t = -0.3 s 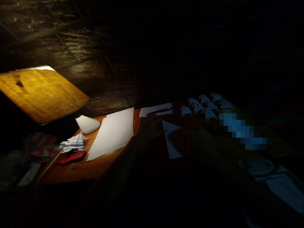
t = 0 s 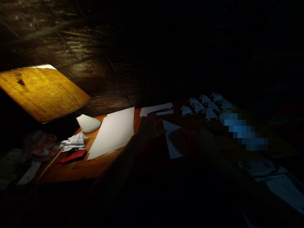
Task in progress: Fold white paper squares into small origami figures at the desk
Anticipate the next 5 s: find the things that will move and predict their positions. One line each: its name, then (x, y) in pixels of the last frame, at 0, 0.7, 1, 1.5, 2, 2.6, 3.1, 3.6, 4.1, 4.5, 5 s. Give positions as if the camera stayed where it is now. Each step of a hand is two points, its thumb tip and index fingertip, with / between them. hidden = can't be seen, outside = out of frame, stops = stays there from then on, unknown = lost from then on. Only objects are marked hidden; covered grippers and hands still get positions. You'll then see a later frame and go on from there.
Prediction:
partly folded white paper: (172, 137) (179, 142) (177, 142) (172, 133) (163, 109) (166, 115) (167, 112) (166, 113) (165, 111) (165, 114) (167, 119)
left hand: (166, 131)/(162, 119) (167, 131)/(172, 120) (166, 131)/(169, 122) (166, 132)/(163, 129) (162, 116)/(158, 112) (165, 118)/(163, 115) (162, 116)/(161, 112) (164, 117)/(161, 112) (162, 116)/(160, 112) (160, 117)/(160, 111) (158, 121)/(163, 113)
right hand: (182, 133)/(184, 136) (181, 130)/(179, 126) (173, 120)/(172, 118) (177, 115)/(176, 114) (181, 101)/(182, 101) (173, 118)/(173, 116) (174, 117)/(174, 115) (175, 113)/(174, 112) (175, 112)/(173, 112) (173, 114)/(173, 113) (175, 115)/(174, 111)

